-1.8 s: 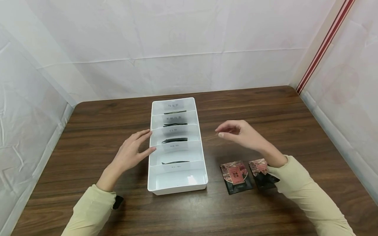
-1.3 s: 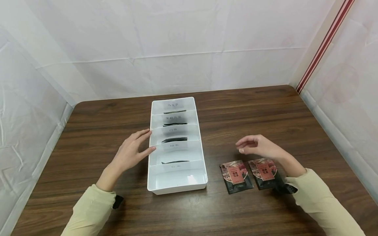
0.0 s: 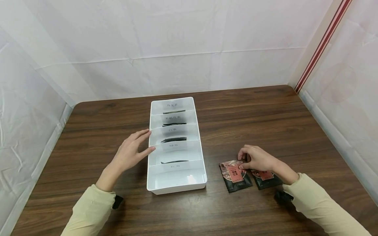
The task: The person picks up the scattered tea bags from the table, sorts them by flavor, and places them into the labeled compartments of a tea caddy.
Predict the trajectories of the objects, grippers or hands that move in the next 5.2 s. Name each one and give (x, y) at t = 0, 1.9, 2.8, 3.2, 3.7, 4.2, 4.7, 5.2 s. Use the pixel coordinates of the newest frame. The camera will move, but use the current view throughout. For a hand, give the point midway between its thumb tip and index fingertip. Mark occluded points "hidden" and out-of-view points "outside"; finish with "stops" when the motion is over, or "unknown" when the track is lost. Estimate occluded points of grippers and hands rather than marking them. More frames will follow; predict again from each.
red label tea bag: (235, 175) (223, 143) (183, 169) (178, 181) (175, 184) stops
right hand: (233, 161) (231, 135) (194, 162) (186, 173) (184, 178) (185, 178) (185, 177) (211, 146)

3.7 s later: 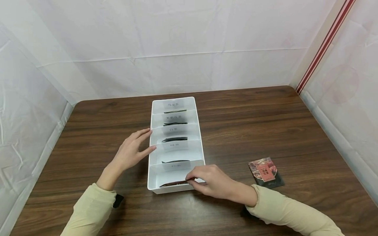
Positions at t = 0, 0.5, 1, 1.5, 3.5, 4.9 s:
right hand: (185, 178) (186, 177) (186, 177) (212, 146) (258, 159) (261, 160)

